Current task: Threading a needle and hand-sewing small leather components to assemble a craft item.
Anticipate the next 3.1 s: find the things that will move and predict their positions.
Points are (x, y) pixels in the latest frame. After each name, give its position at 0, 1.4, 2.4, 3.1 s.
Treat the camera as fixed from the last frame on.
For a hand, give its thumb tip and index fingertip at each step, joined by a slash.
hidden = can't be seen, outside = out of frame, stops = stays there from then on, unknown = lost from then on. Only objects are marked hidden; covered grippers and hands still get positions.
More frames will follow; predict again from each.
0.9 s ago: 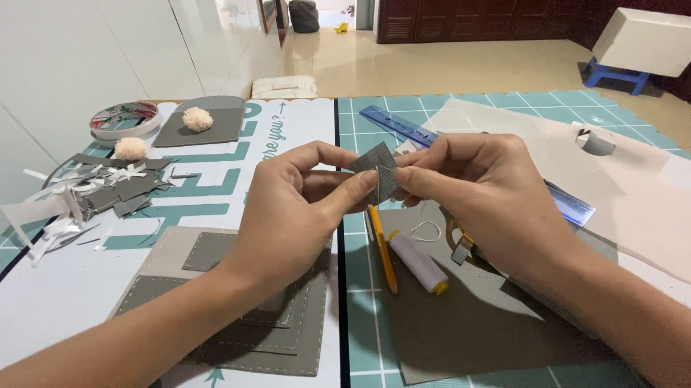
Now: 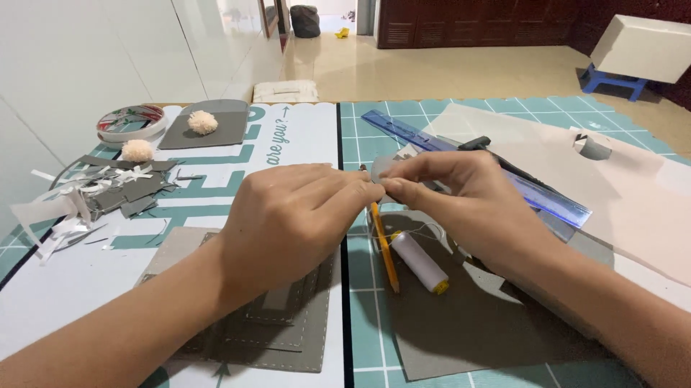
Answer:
small gray leather square: (382, 169) (389, 228) (372, 184) (376, 176)
sewing needle with white thread: hidden (552, 83) (397, 153) (394, 164)
left hand: (371, 187)/(370, 195) (377, 220)/(407, 214) (389, 207)/(352, 179) (376, 196)/(379, 161)
right hand: (383, 182)/(381, 196) (545, 83)/(551, 84) (427, 135)/(420, 154) (401, 163)/(387, 171)

